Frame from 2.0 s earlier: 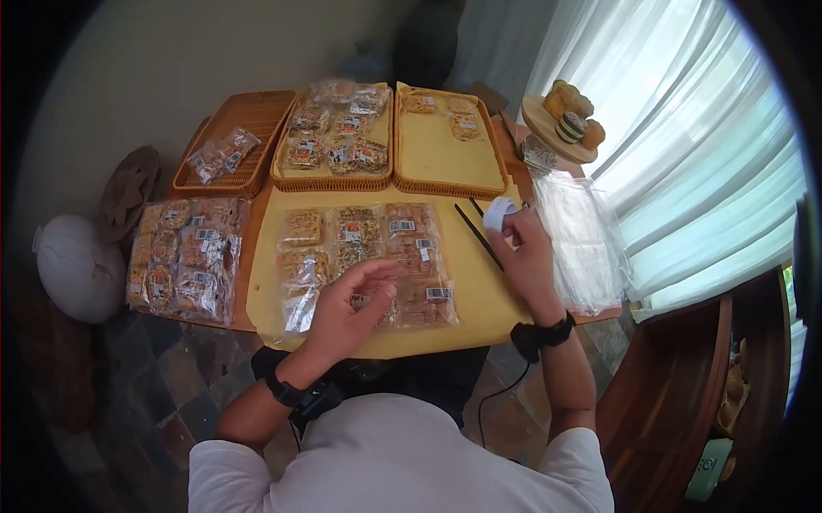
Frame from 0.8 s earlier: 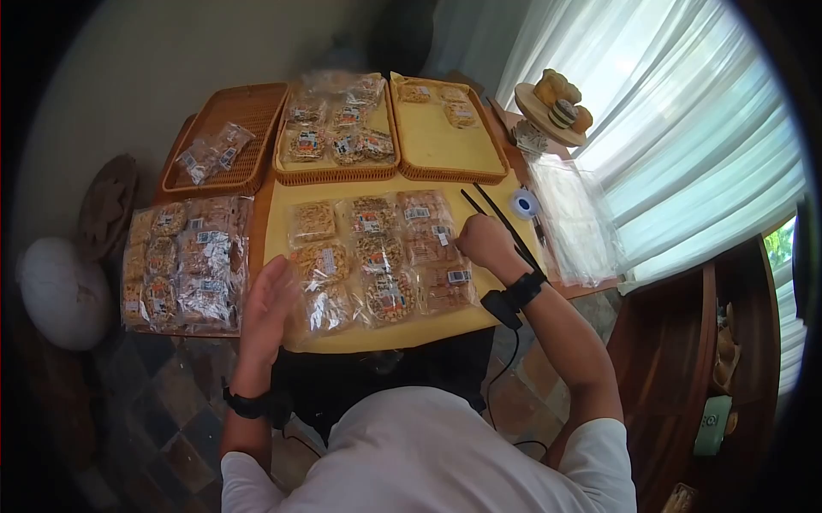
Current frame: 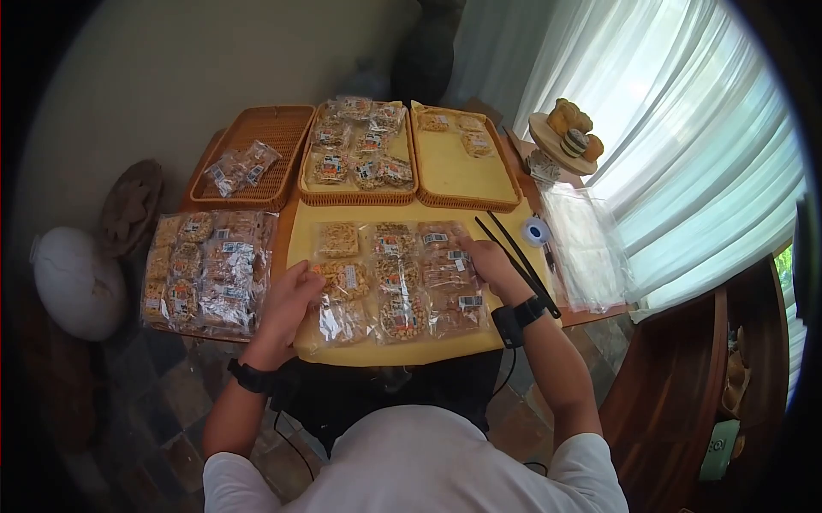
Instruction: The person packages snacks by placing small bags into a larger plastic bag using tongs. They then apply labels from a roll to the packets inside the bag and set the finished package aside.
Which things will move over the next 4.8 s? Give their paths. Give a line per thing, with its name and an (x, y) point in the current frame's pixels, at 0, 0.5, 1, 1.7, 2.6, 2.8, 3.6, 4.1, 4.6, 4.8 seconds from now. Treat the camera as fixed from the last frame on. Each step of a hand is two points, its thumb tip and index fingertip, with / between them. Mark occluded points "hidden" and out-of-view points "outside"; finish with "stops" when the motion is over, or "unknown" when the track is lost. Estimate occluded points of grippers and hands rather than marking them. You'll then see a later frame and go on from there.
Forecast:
large plastic bag packed with nine snacks: (396, 280) (390, 282) (234, 231) (211, 264) stops
large clear plastic bag: (584, 248) (584, 248) (584, 248) (584, 248) (589, 242) (590, 237) (413, 282) (369, 243) (400, 248) (431, 262)
left hand: (318, 277)/(308, 261) (326, 261)/(314, 264) (161, 205)/(163, 212) (151, 230)/(146, 215) (378, 309)/(366, 268) (376, 308)/(364, 268) (334, 291)/(330, 277) (293, 254)/(293, 248) (434, 314)/(437, 294) (455, 333)/(448, 306)
right hand: (462, 237)/(468, 266) (456, 240)/(460, 247) (303, 160)/(311, 175) (268, 231)/(278, 250) (597, 273)/(598, 271) (614, 259)/(617, 256) (492, 295)/(512, 274) (488, 282)/(493, 274) (452, 294)/(442, 292) (467, 287)/(461, 292)

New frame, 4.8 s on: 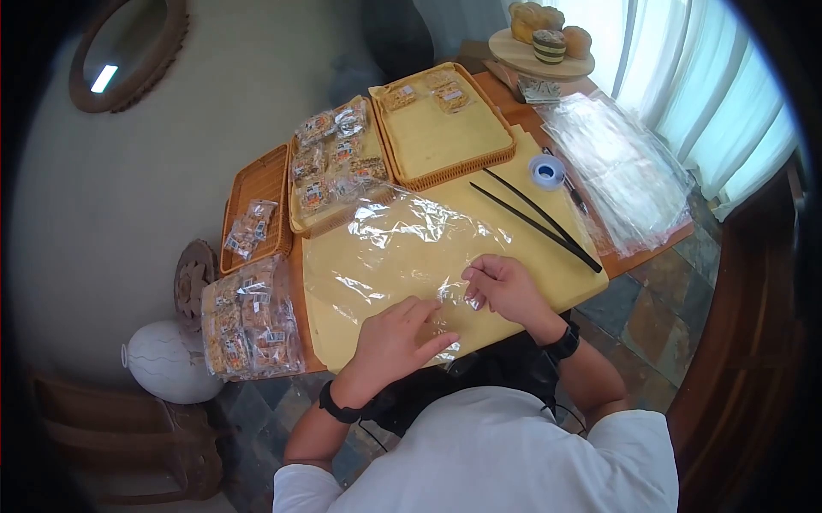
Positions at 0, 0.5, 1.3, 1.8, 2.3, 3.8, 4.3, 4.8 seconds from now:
large clear plastic bag: (411, 263) (402, 250) (428, 288) (433, 282) (424, 285) (332, 297) (349, 292) (349, 289)
black tongs: (541, 221) (541, 221) (541, 221) (541, 221) (541, 221) (526, 208) (565, 191) (505, 121)
left hand: (452, 334)/(438, 307) (411, 348)/(395, 308) (374, 320)/(356, 285) (378, 337)/(356, 307) (340, 268)/(328, 246) (444, 313)/(427, 312) (463, 313)/(454, 287) (447, 292)/(442, 285)
right hand: (466, 273)/(465, 279) (471, 237)/(469, 235) (499, 326)/(490, 327) (480, 268)/(479, 257) (482, 250)/(479, 244) (516, 213)/(517, 185) (561, 216)/(564, 223) (495, 120)/(505, 138)

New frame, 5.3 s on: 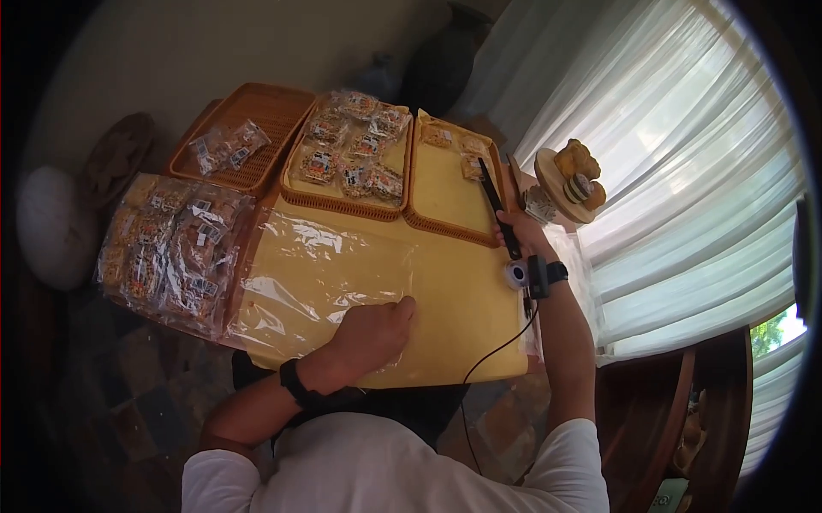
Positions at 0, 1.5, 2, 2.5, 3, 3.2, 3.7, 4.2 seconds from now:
large clear plastic bag: (324, 289) (347, 289) (344, 292) (339, 298) (360, 291) (357, 288) (348, 286) (363, 289)
black tongs: (498, 208) (415, 335) (400, 339) (411, 321) (426, 277) (426, 277) (442, 300) (419, 312)
small golden snack packet: (474, 168) (316, 325) (302, 328) (316, 331) stops
left hand: (402, 324)/(400, 317) (304, 337)/(285, 290) (319, 286)/(335, 259) (311, 340)/(322, 302) (361, 346)/(355, 306) (356, 359)/(355, 321) (310, 337)/(308, 283) (320, 361)/(319, 294)
right hand: (497, 211)/(497, 222) (454, 356)/(455, 358) (441, 364)/(441, 359) (445, 350)/(449, 344) (440, 318)/(446, 315) (439, 320)/(443, 313) (478, 320)/(469, 320) (467, 324)/(463, 308)

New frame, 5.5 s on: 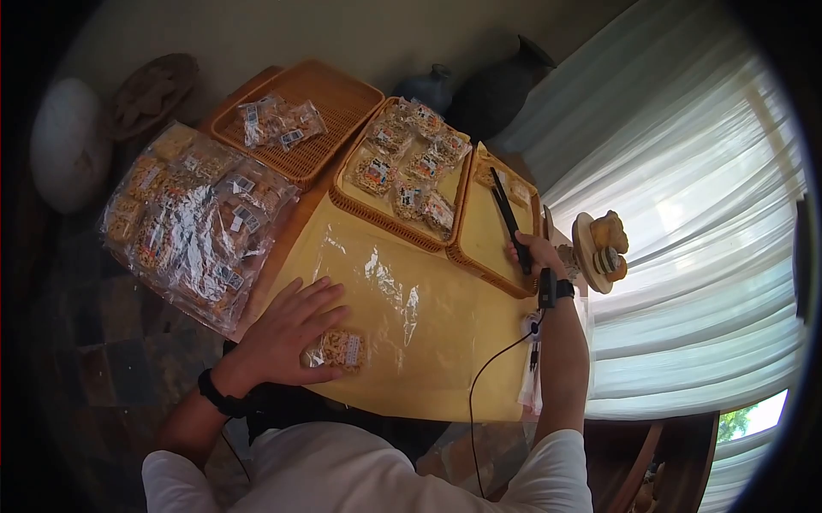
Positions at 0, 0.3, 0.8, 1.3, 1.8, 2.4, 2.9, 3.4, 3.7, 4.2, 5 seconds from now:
large clear plastic bag: (385, 314) (389, 316) (400, 315) (399, 314) (399, 317) hidden hidden (407, 315) (414, 319) stops
black tongs: (510, 221) (524, 248) (511, 379) (473, 366) (492, 348) (462, 310) (445, 289) (435, 288) (464, 344) (464, 321) (520, 339)
small golden snack packet: (489, 176) (506, 190) (501, 321) (450, 312) (430, 314) (381, 295) (373, 305) stops
left hand: (339, 377)/(348, 311) (339, 375)/(346, 313) (342, 373)/(349, 310) (342, 371)/(349, 306) (343, 349)/(332, 280) unknown
right hand: (516, 230)/(512, 240) (532, 264)/(527, 273) (520, 406)/(515, 412) (495, 394)/(487, 398) (517, 381)/(520, 370) (493, 337)/(499, 323) (480, 317)/(484, 302) (477, 312)/(479, 298) (502, 362)/(507, 348) (500, 348)/(507, 335) (549, 366)/(548, 365)

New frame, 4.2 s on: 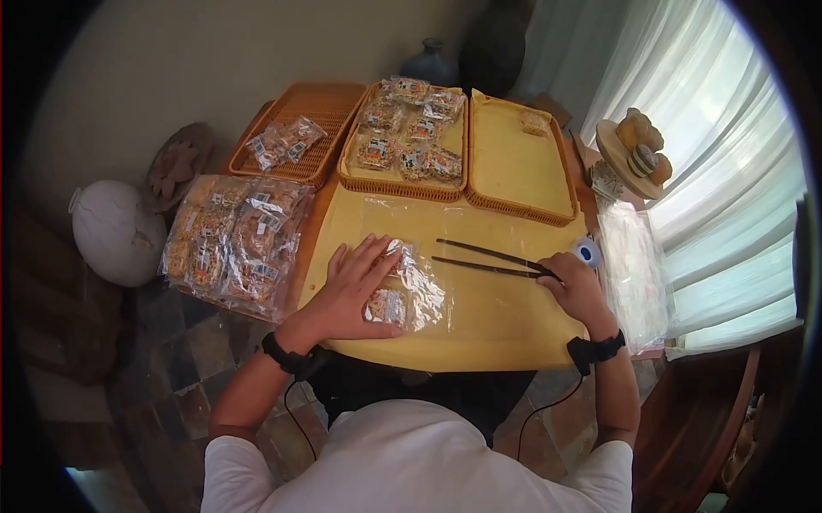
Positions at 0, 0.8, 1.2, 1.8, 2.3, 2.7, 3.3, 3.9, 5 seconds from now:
large clear plastic bag: (434, 273) (437, 268) (428, 262) (426, 262) (425, 263) (430, 264) (440, 265) (435, 266) (452, 265)
black tongs: (496, 260) (566, 268) (570, 174) (550, 160) (545, 152) (549, 161) (579, 336) (526, 325) (518, 287)
small golden snack packet: (533, 123) (533, 123) (533, 123) (533, 123) (521, 118) (519, 118) (557, 267) (460, 263) (439, 236)
right hand: (541, 281)/(546, 265) (605, 292)/(605, 291) (578, 179)/(577, 191) (557, 166)/(556, 179) (545, 156)/(544, 165) (553, 170)/(551, 179) (585, 366)/(581, 371) (543, 357)/(539, 363) (546, 325)/(552, 314)

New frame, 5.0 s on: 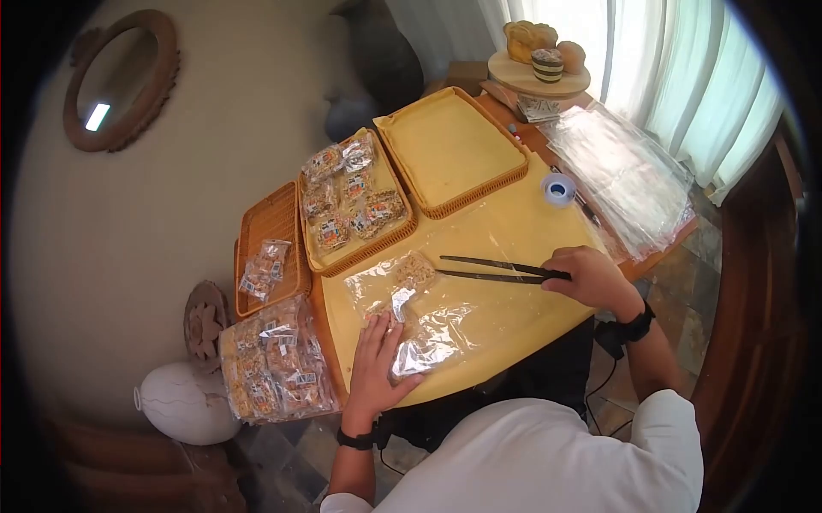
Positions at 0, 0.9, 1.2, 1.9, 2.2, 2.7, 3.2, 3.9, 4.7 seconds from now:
large clear plastic bag: (437, 289) (436, 293) (436, 293) (432, 297) (435, 297) (432, 299) (431, 298) (436, 299) (421, 304)
black tongs: (503, 271) (513, 253) (495, 269) (475, 295) (499, 255) (489, 293) (486, 283) (482, 261) (473, 271)
small golden snack packet: (414, 271) (408, 268) (408, 268) (408, 268) (408, 268) (408, 268) (408, 268) (408, 268) (396, 272)
left hand: (425, 375)/(400, 324) (418, 357)/(387, 309) (419, 356)/(389, 310) (409, 340)/(381, 297) (416, 349)/(389, 305) (410, 338)/(384, 295) (395, 324)/(376, 290) (397, 319)/(361, 283) (387, 327)/(363, 303)
right hand: (550, 287)/(551, 272) (559, 275)/(558, 260) (543, 286)/(544, 270) (526, 304)/(524, 290) (549, 271)/(551, 257) (541, 296)/(538, 283) (540, 291)/(537, 277) (530, 263)/(523, 243) (523, 289)/(521, 270)

